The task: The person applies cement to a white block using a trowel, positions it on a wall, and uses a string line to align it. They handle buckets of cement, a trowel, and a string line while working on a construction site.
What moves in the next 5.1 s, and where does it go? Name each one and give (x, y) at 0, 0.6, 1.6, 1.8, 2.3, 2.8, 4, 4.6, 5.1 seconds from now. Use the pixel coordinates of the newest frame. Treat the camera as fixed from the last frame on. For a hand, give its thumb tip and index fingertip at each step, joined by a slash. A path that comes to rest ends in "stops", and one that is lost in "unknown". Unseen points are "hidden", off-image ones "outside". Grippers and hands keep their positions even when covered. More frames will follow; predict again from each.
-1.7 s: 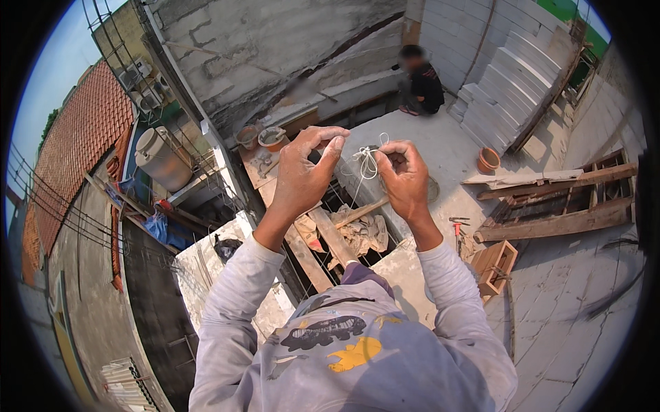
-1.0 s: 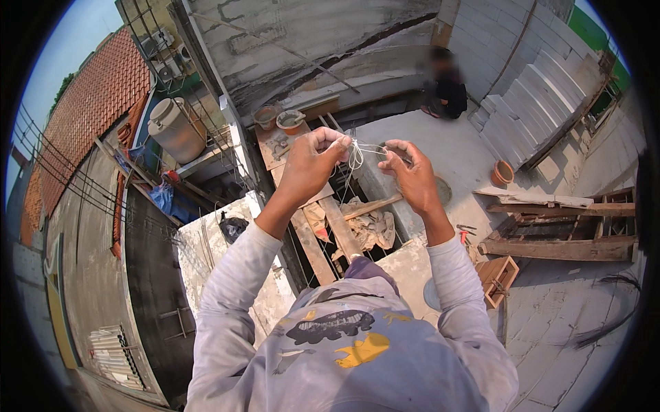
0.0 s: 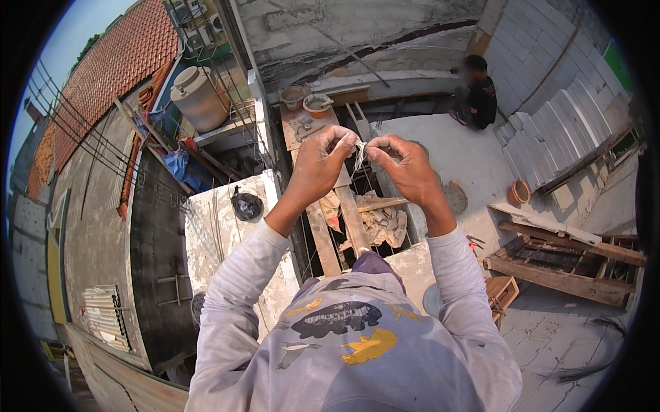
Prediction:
white string line: (360, 153) (368, 150) (368, 155) (378, 133) (376, 127) (374, 139) (363, 129) (346, 124) (345, 107)
left hand: (352, 138)/(352, 142) (360, 131)/(359, 132) (307, 110)/(311, 109) (264, 104)/(266, 92) (351, 124)/(349, 114) (343, 101)/(349, 108) (344, 131)/(349, 119) (328, 117)/(332, 109) (313, 110)/(313, 113)
right hand: (374, 147)/(373, 144) (386, 153)/(385, 145) (396, 159)/(395, 159) (410, 146)/(407, 144) (403, 136)/(403, 129) (400, 143)/(399, 136) (376, 136)/(376, 132) (365, 129)/(364, 126) (380, 118)/(377, 111)

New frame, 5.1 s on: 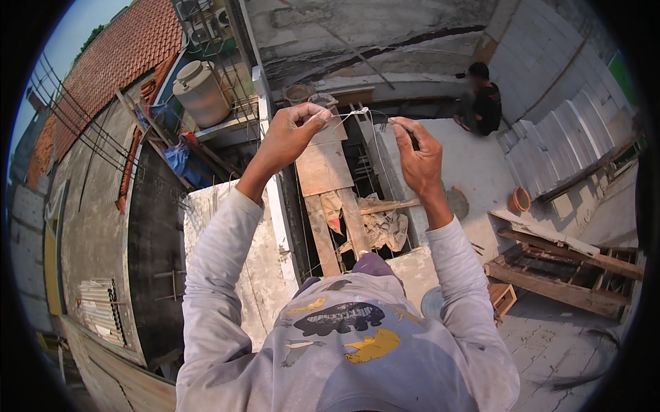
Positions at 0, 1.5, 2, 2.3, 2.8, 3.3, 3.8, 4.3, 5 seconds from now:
white string line: (360, 114) (377, 124) (388, 152) (408, 162) (406, 140) (345, 125) (353, 136) (333, 153) (340, 109)
left hand: (327, 115)/(325, 118) (368, 133)/(362, 126) (302, 129)/(307, 137) (296, 148)/(299, 149) (389, 206)/(394, 201) (338, 152)/(350, 154) (324, 227)/(330, 232) (211, 249)/(216, 250) (246, 170)/(251, 174)
right hand: (396, 128)/(393, 120) (413, 144)/(411, 133) (451, 138)/(455, 128) (488, 114)/(484, 104) (448, 59)/(446, 47) (372, 98)/(370, 88) (375, 77)/(375, 67) (414, 64)/(413, 58) (399, 37)/(399, 35)

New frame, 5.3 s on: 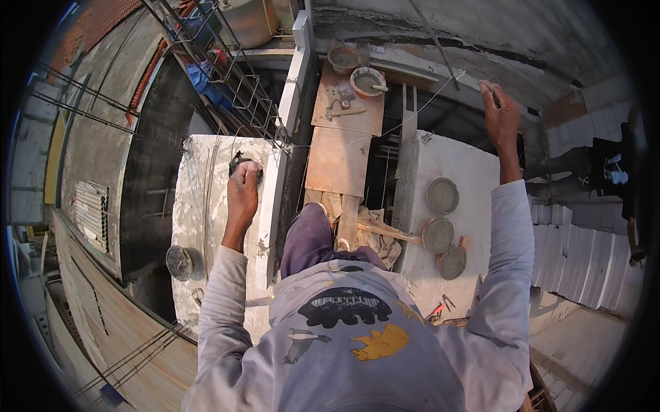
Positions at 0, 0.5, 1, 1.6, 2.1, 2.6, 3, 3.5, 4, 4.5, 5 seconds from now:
white string line: (371, 135) (377, 45) (371, 5) outside (313, 15) (292, 16) (290, 14) (284, 17) (293, 15) (298, 15) (306, 27)
left hand: (252, 167)/(259, 172) (323, 41)/(324, 48) outside/(367, 5) outside (264, 9)/(263, 11) (258, 24)/(257, 27) (265, 18)/(264, 20) (267, 13)/(267, 15) (287, 14)/(289, 14) (297, 16)/(298, 17) (301, 31)/(302, 34)
right hand: (484, 88)/(483, 83) (416, 47)/(413, 45) (391, 5)/(387, 7) outside (363, 13)/(361, 14) (328, 5)/(326, 7) (317, 7)/(317, 9) (311, 13)/(310, 14) (296, 15)/(294, 16) (300, 9)/(299, 11) (313, 17)/(316, 18)

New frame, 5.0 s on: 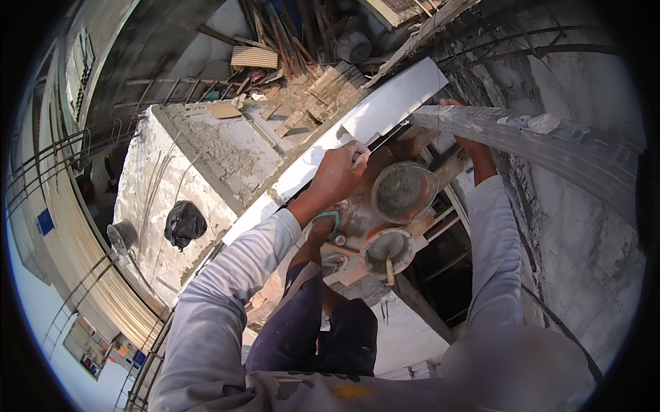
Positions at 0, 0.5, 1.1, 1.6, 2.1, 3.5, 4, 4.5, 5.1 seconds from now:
white string line: (397, 131) (386, 130) (302, 211) (271, 223) (279, 258) (420, 101) (429, 86) (350, 153) (345, 178)
left hand: (368, 157)/(365, 156) (355, 163)/(353, 162) (266, 252)/(266, 245) (236, 267)/(232, 263) (258, 289)/(254, 282) (384, 135)/(380, 125) (395, 117)/(394, 111) (317, 198)/(319, 195) (292, 225)/(295, 215)
right hand: (442, 109)/(445, 108) (452, 98)/(452, 90) (459, 69)/(455, 65) (468, 71)/(464, 68) unknown

